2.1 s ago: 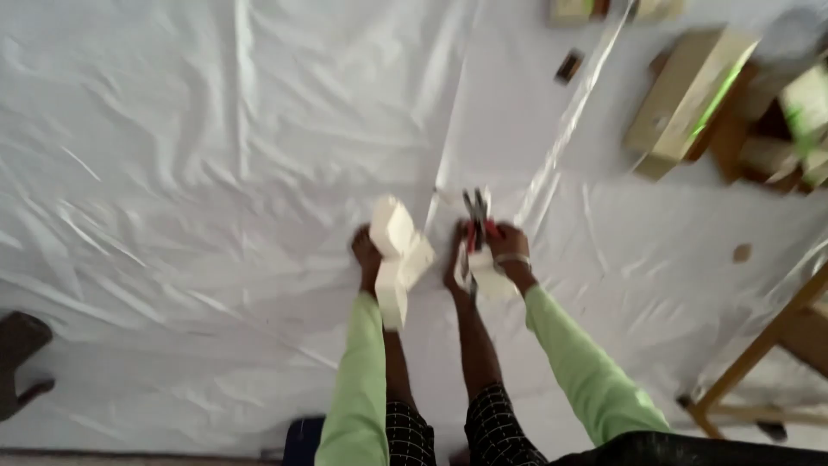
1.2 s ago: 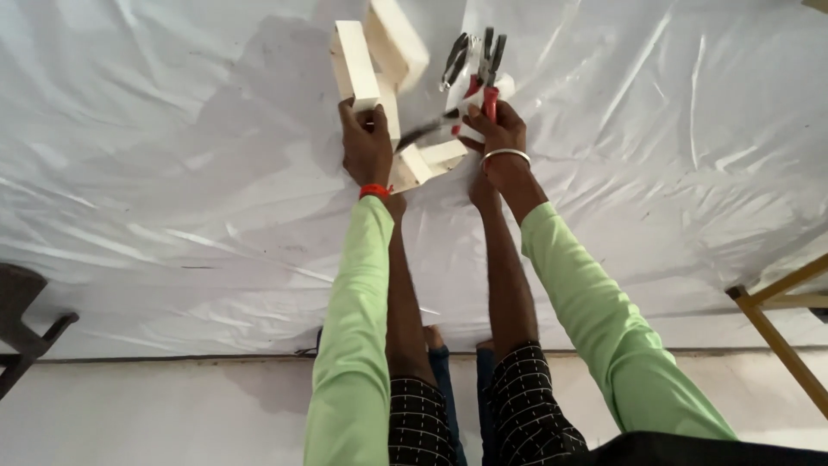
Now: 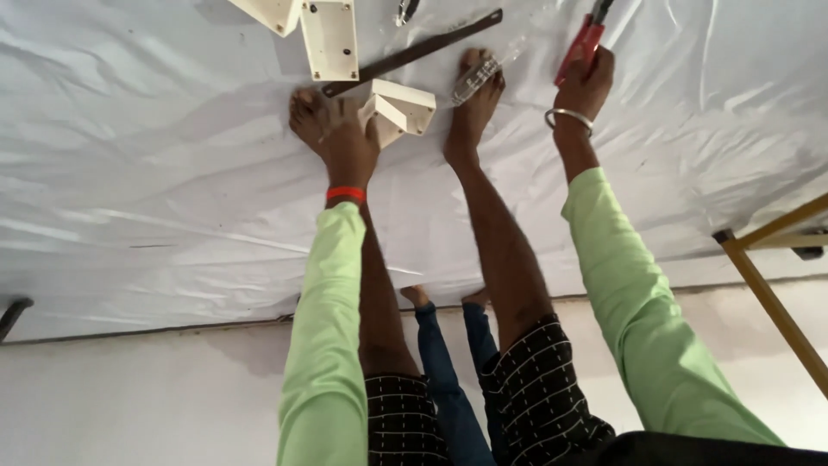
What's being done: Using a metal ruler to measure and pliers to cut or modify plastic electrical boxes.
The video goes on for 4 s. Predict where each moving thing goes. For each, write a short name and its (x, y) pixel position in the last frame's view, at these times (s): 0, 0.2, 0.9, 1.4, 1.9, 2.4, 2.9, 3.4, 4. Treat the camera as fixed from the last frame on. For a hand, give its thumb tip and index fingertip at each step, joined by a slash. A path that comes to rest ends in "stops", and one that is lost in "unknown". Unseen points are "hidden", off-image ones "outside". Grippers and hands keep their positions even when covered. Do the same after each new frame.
red-handled pliers: (586, 39) (586, 23) outside stops
flat metal hacksaw blade: (414, 53) (414, 53) (414, 53) (414, 53) (414, 53) (411, 28) outside outside (604, 12)
white plastic electrical box: (382, 122) (382, 122) (382, 122) (382, 122) (382, 122) (355, 106) (363, 92) (423, 83) (537, 85)
clear plastic wrapper: (479, 78) (479, 78) (479, 78) (479, 78) (487, 66) (568, 8) (490, 143) stops
left hand: (371, 121)/(359, 102) (332, 141)/(314, 118) (303, 164)/(218, 118) (258, 104)/(182, 94) (260, 126)/(165, 83) (325, 127)/(312, 78) (337, 94)/(342, 84) (410, 92)/(403, 45) (534, 118)/(535, 65)
right hand: (577, 48)/(581, 47) (574, 47)/(580, 40) (503, 111)/(542, 87) (507, 100)/(547, 77) (466, 68)/(473, 37) (459, 30)/(467, 15) (550, 91)/(558, 81) (551, 109)/(580, 58) (564, 111)/(578, 84)

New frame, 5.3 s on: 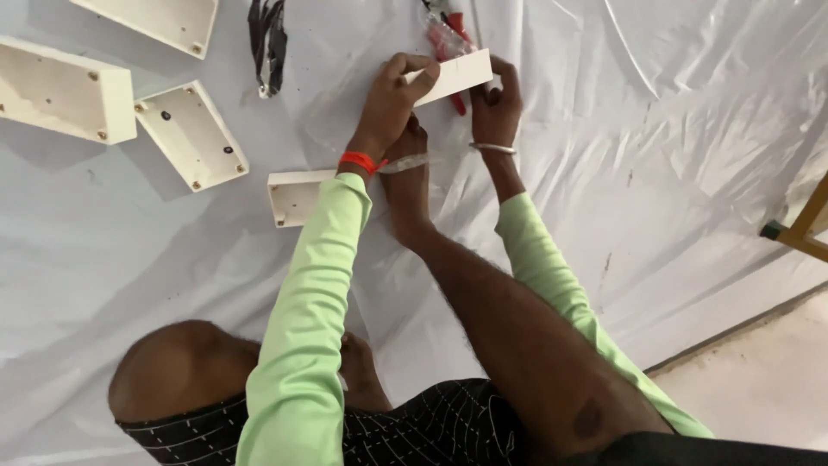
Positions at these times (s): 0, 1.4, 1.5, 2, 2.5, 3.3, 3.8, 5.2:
flat metal hacksaw blade: (479, 32) (441, 87) (435, 72) (443, 83) (435, 94) (439, 121) (440, 133) (532, 62)
white plastic electrical box: (450, 76) (455, 97) (450, 87) (454, 92) (451, 99) (451, 154) (446, 124) (442, 118)
left hand: (433, 73)/(430, 70) (400, 63)/(412, 78) (398, 52)/(408, 64) (404, 73)/(405, 77) (399, 79)/(402, 84) (422, 115)/(420, 123) (408, 92)/(410, 98) (419, 78)/(409, 89)
right hand: (475, 81)/(485, 66) (454, 165)/(451, 163) (453, 159)/(451, 152) (454, 169)/(457, 164) (452, 164)/(449, 158) (450, 183)/(448, 176) (450, 199)/(448, 193) (503, 139)/(501, 139)

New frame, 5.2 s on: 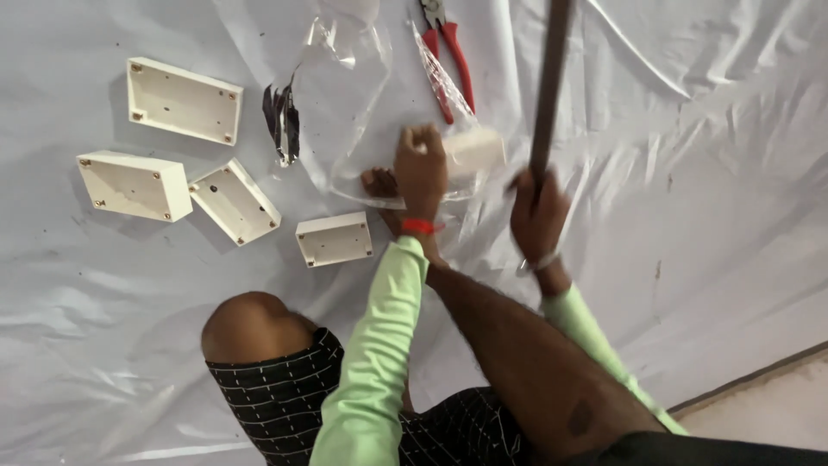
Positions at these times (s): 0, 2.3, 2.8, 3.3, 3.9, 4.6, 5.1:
red-handled pliers: (442, 45) (442, 45) (442, 45) (442, 45) (286, 282) (268, 312) (228, 387)
flat metal hacksaw blade: (550, 91) (663, 331) (696, 285) (727, 243) (245, 113) (255, 214) (281, 205)
white plastic electrical box: (470, 151) hidden hidden hidden (298, 294) (306, 308) (314, 290)
right hand: (517, 171)/(516, 171) (467, 320)/(454, 287) (563, 313)/(575, 308) (642, 284)/(630, 283) (321, 173)/(328, 155) (322, 237)/(328, 222) (342, 285)/(349, 274)

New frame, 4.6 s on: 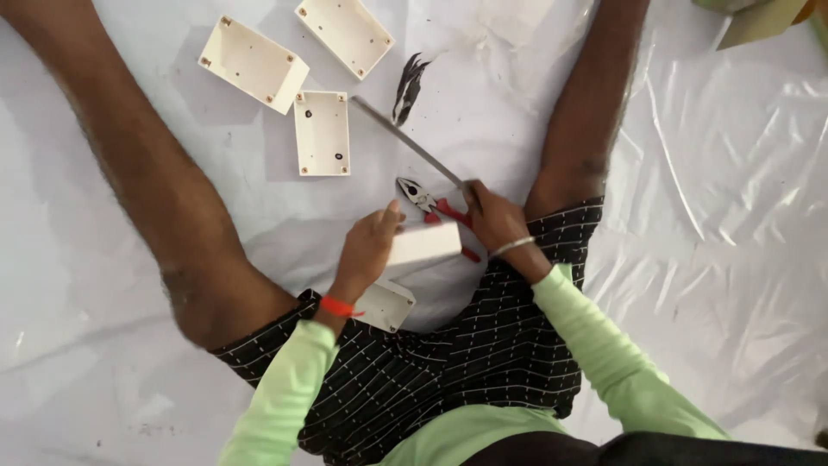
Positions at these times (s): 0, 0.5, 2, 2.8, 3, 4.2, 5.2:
red-handled pliers: (437, 211) (408, 223) stops
flat metal hacksaw blade: (411, 145) (475, 139) (474, 236) (407, 234) (416, 236) (420, 255) (411, 241)
white plastic electrical box: (422, 243) (426, 234) (500, 287) (418, 256) (414, 257) (427, 251) (424, 242)
left hand: (403, 211)/(402, 233) (397, 222)/(404, 230) (467, 278)/(470, 271) (385, 247)/(390, 242) (382, 246)/(386, 241) (380, 248)/(390, 242) (376, 245)/(388, 239)
right hand: (466, 190)/(463, 185) (482, 230)/(474, 231) (499, 321)/(493, 327) (426, 287)/(425, 285) (427, 285)/(423, 288) (440, 312)/(438, 302) (443, 316)/(441, 310)

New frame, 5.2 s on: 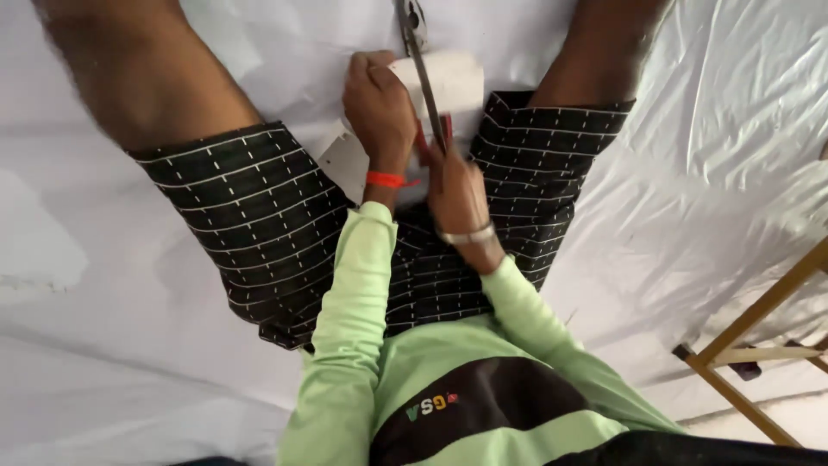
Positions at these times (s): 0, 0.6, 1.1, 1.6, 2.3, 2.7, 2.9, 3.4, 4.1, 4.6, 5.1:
flat metal hacksaw blade: (423, 78) (424, 102) (423, 80) (409, 58) (421, 75) (401, 39) (407, 75) (432, 102) (420, 87) (406, 42) (433, 124)
left hand: (375, 70)/(390, 70) (374, 76)/(389, 73) (377, 80)/(390, 77) (379, 83)/(392, 75) (379, 72)/(391, 68) (384, 83)/(396, 74) (382, 79)/(396, 70) (385, 60)/(399, 55) (385, 77)/(397, 74) (380, 68)/(391, 60) (382, 66)/(391, 56)
right hand: (441, 184)/(439, 177) (442, 194)/(438, 182) (440, 194)/(440, 191) (438, 183)/(434, 180) (441, 184)/(438, 175) (441, 183)/(438, 176) (438, 187)/(435, 184) (442, 193)/(440, 180) (437, 190)/(436, 173) (436, 179)/(432, 168) (435, 200)/(432, 197)

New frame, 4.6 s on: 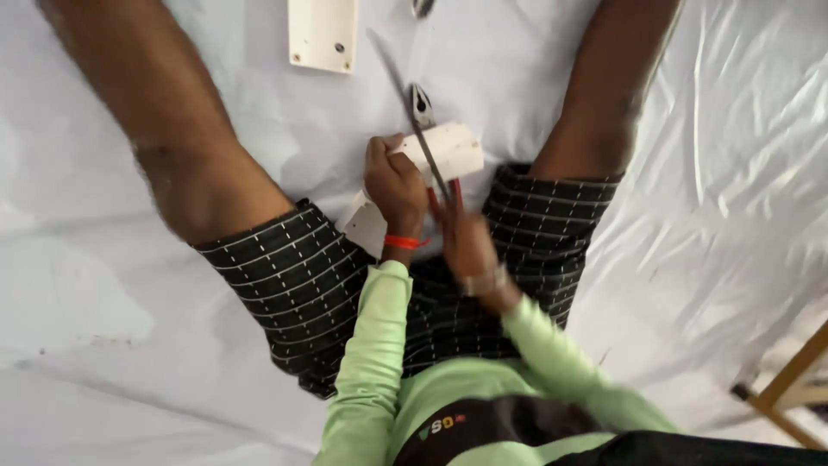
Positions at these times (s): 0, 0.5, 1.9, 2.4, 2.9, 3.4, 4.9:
flat metal hacksaw blade: (411, 119) (442, 184) (518, 53) (469, 67) (462, 78) (462, 89) (425, 278)
white plastic electrical box: (440, 154) (442, 158) (407, 188) (387, 180) (393, 181) (419, 195) (463, 315)
left hand: (387, 148)/(397, 139) (389, 146)/(397, 136) (408, 230)/(383, 157) (405, 222)/(379, 229) (395, 216)/(373, 203) (428, 235)/(383, 177) (466, 363)/(433, 310)
right hand: (448, 234)/(443, 224) (449, 252)/(446, 249) (479, 181)/(462, 170) (463, 173)/(442, 169) (454, 176)/(444, 172) (468, 184)/(455, 181) (490, 345)/(498, 348)

